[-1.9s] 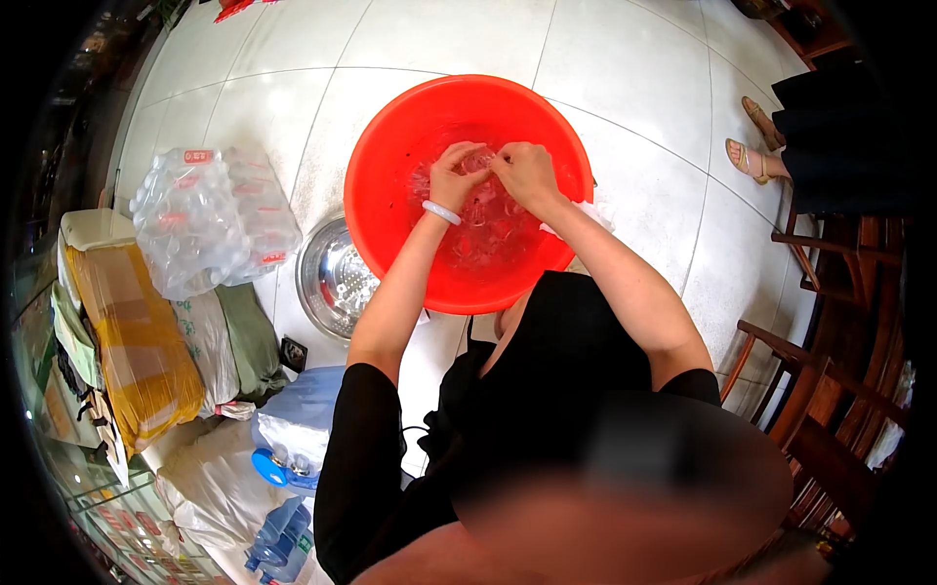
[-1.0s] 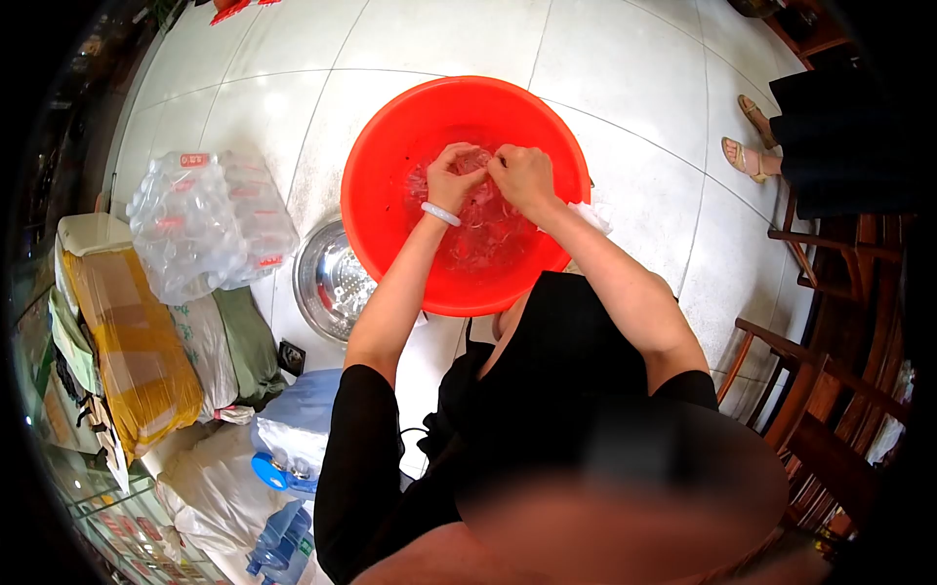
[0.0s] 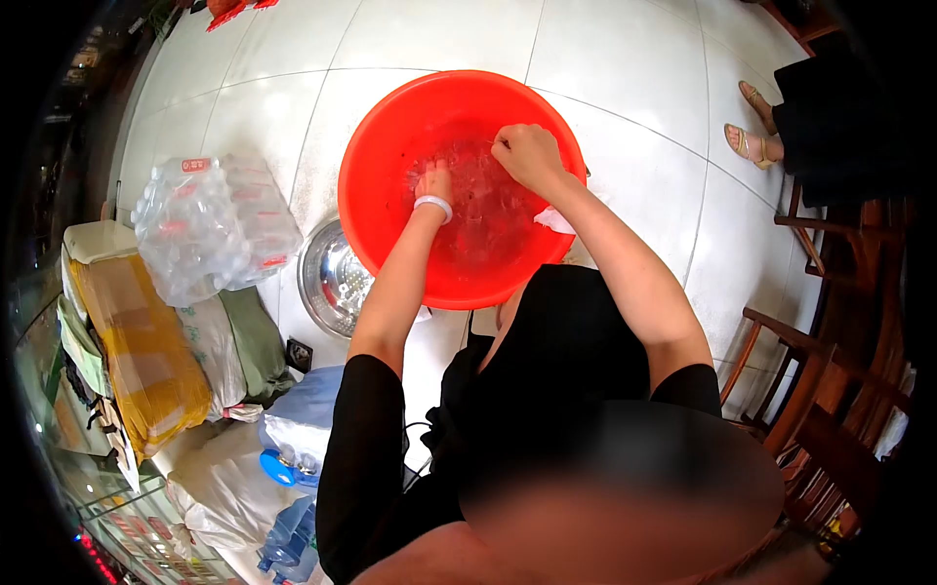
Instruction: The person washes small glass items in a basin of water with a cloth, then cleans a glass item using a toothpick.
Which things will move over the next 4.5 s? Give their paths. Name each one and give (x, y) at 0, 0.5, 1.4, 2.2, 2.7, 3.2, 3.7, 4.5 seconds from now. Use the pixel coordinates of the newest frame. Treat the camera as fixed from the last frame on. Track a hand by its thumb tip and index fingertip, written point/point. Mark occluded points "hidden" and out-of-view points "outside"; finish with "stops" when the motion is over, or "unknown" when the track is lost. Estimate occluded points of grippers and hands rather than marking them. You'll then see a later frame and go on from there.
small clear glass cup: (435, 167) (440, 166) (452, 165) (446, 189) (443, 178) (437, 200) (427, 235) (445, 235)
thin wooden toothpick: hidden hidden (605, 103) (576, 112) (568, 109) (540, 120) (539, 130) (498, 167)
left hand: (457, 184)/(451, 171) (447, 199)/(445, 198) (467, 185)/(459, 165) (459, 212)/(460, 187) (463, 215)/(462, 200) (446, 229)/(442, 213) (402, 205)/(470, 202) (411, 205)/(484, 231)
right hand: (500, 145)/(501, 149) (507, 135)/(508, 139) (614, 124)/(598, 125) (584, 135)/(571, 134) (577, 135)/(564, 134) (555, 146)/(545, 144) (550, 148)/(541, 149) (526, 173)/(513, 165)

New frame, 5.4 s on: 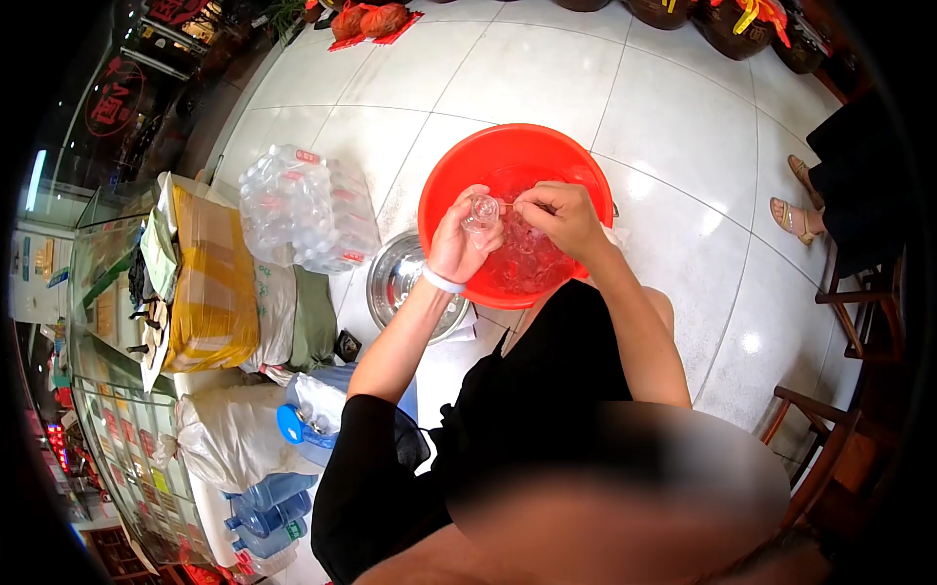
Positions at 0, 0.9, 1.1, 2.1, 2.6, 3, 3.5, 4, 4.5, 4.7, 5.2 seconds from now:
small clear glass cup: (482, 214) (487, 208) (485, 208) (490, 209) (497, 212) (500, 209) (465, 239) (469, 247) (470, 247) (463, 233) (470, 221)
left hand: (466, 201)/(486, 190) (479, 217)/(480, 186) (482, 222)/(476, 191) (471, 204)/(493, 193) (475, 203)/(500, 195) (490, 212)/(490, 190) (468, 242)/(463, 228) (476, 250)/(464, 235) (477, 251)/(467, 236) (456, 228)/(468, 223) (453, 205)/(479, 201)
right hand: (527, 209)/(523, 208) (535, 210)/(533, 212) (529, 217)/(528, 218) (533, 201)/(528, 206) (532, 203)/(529, 206) (534, 201)/(530, 205) (529, 227)/(535, 227) (534, 237)/(537, 239) (489, 209)/(489, 213) (505, 212)/(504, 211) (508, 207)/(505, 208)

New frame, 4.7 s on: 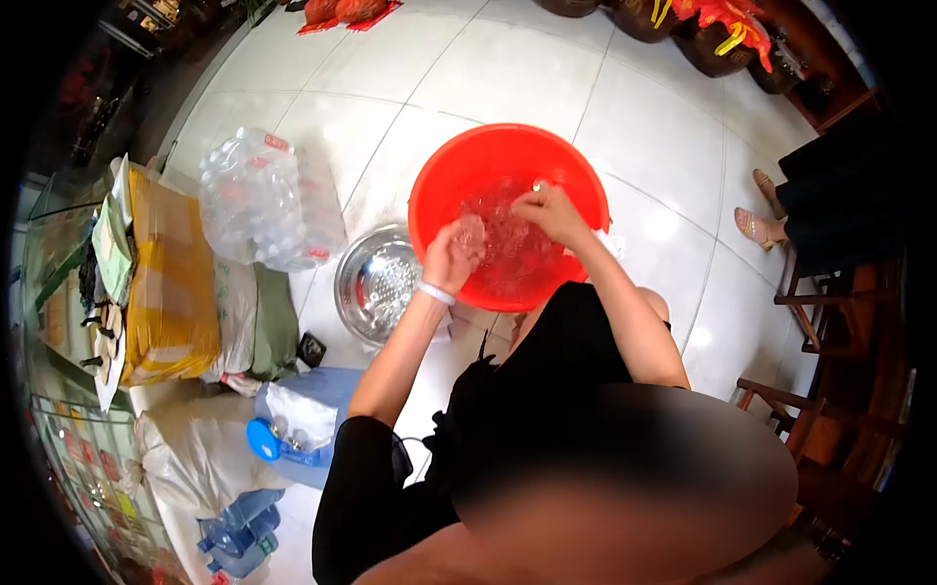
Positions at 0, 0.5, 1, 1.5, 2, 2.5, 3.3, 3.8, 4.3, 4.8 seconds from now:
small clear glass cup: (468, 234) (489, 222) (496, 220) (493, 221) (488, 227) (485, 230) hidden hidden hidden hidden
thin wooden toothpick: hidden (518, 209) (513, 220) (511, 214) (546, 178) (579, 145) (561, 153) hidden hidden hidden
left hand: (462, 228)/(474, 224) (473, 204)/(499, 202) (496, 226)/(492, 198) (498, 241)/(492, 210) (475, 218)/(488, 207) (489, 226)/(483, 218) (499, 238)/(494, 218) (503, 233)/(486, 215) (507, 228)/(490, 215) (505, 220)/(493, 209)
right hand: (519, 214)/(515, 214) (538, 212)/(532, 213) (529, 217)/(521, 223) (528, 212)/(520, 217) (534, 209)/(526, 212) (587, 155)/(578, 156) (574, 163)/(565, 165) (567, 173)/(562, 175) (559, 179)/(553, 181) (536, 191)/(534, 190)

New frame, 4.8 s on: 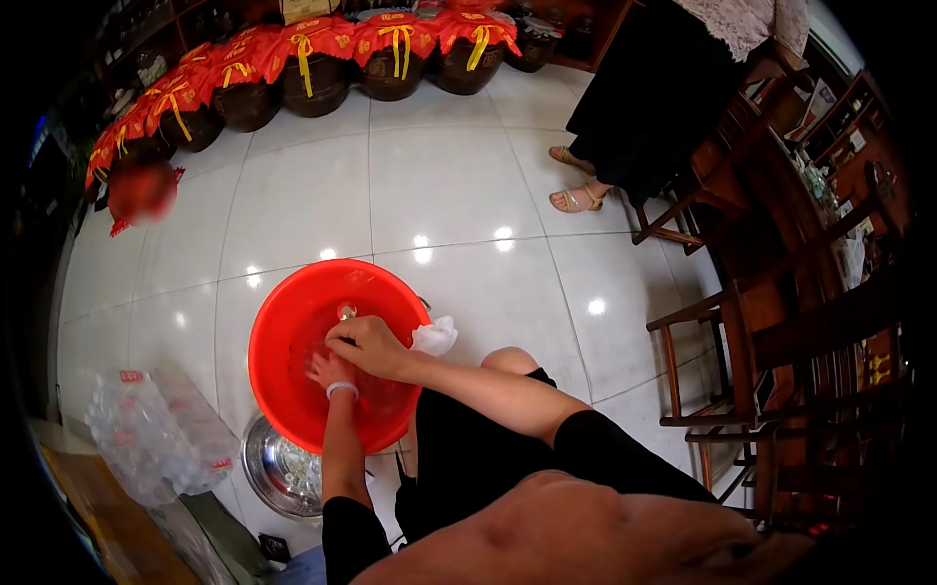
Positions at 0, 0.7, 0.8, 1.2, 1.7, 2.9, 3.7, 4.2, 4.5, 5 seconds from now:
small clear glass cup: hidden hidden hidden (344, 347) (330, 379) hidden hidden hidden hidden (320, 358)
thin wooden toothpick: hidden (320, 331) (318, 328) (322, 302) (328, 295) (330, 306) (329, 296) stops
left hand: (345, 356)/(331, 351) (346, 365)/(333, 351) (345, 362)/(332, 347) (335, 344)/(337, 334) (332, 364)/(330, 365) (334, 397)/(325, 387) (345, 373)/(343, 364) (354, 371)/(354, 365) (337, 360)/(342, 356) (300, 342)/(331, 320)
right hand: (334, 344)/(333, 343) (336, 332)/(333, 329) (336, 327)/(333, 325) (338, 307)/(337, 306) (344, 296)/(342, 295) (342, 308)/(340, 306) (344, 300)/(340, 297) stops

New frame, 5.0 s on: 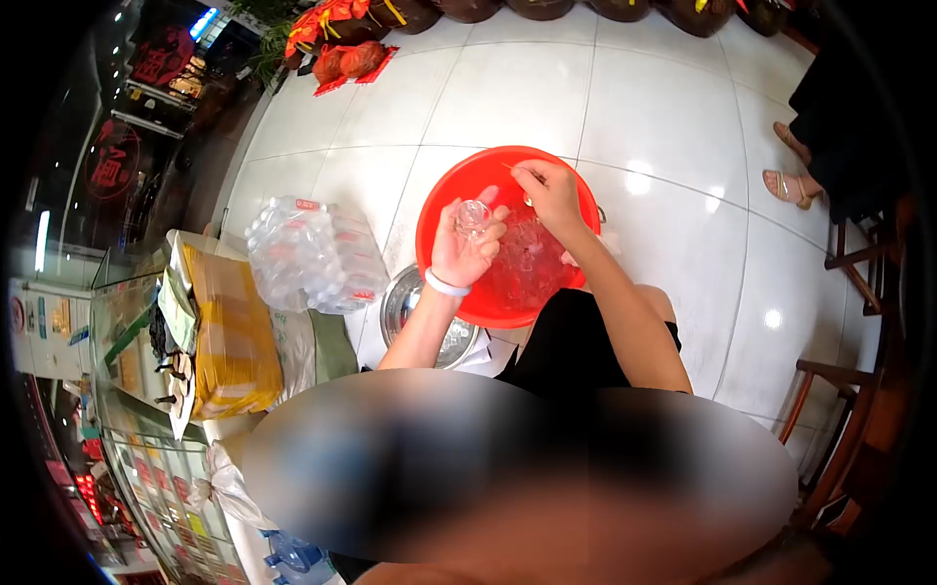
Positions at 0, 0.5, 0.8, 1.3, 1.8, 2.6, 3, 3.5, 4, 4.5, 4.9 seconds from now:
thin wooden toothpick: (507, 167) (506, 168) (504, 168) (499, 175) (488, 207) (480, 214) (482, 213) (497, 183) (497, 188) (488, 222) (490, 221)
left hand: (459, 199)/(493, 189) (453, 202)/(500, 199) (466, 206)/(508, 212) (464, 211)/(496, 210) (452, 222)/(452, 199) (483, 236)/(456, 206) (477, 235)/(449, 205) (449, 212)/(472, 221) (466, 213)/(484, 220) stops
right hand: (518, 173)/(516, 174) (517, 174)/(517, 176) (518, 173)/(517, 175) (513, 178)/(512, 179) (502, 200)/(497, 202) (497, 210)/(495, 211) (496, 211)/(492, 212) (511, 187)/(510, 190) (512, 189)/(510, 191) (500, 224)/(501, 225) (501, 224)/(503, 224)

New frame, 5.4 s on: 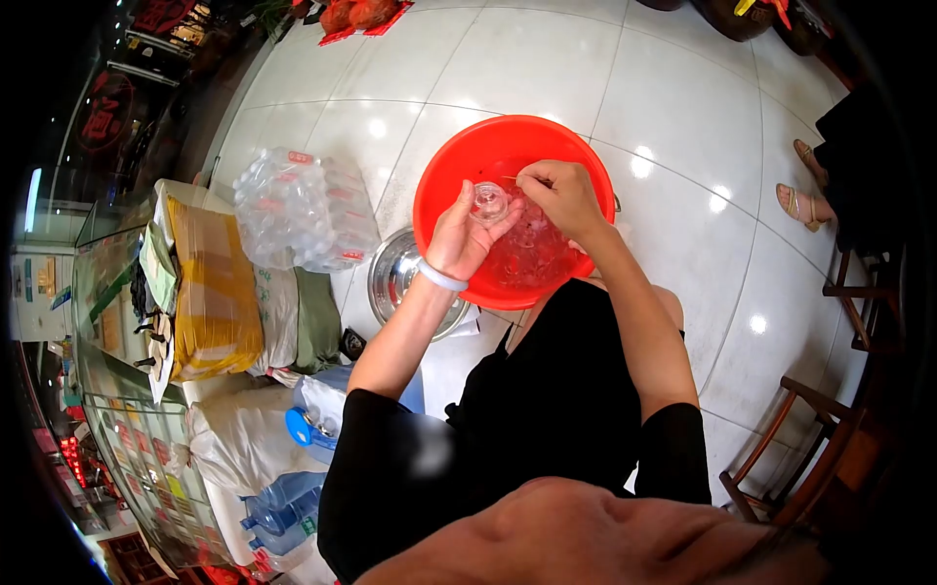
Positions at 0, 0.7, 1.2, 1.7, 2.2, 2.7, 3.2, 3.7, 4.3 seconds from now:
left hand: (461, 182)/(496, 187) (507, 201)/(508, 181) (506, 216)/(516, 187) (500, 215)/(515, 186) (501, 218)/(508, 178) (501, 223)/(509, 179) (518, 224)/(509, 179) (515, 226)/(503, 187) (504, 224)/(490, 177)

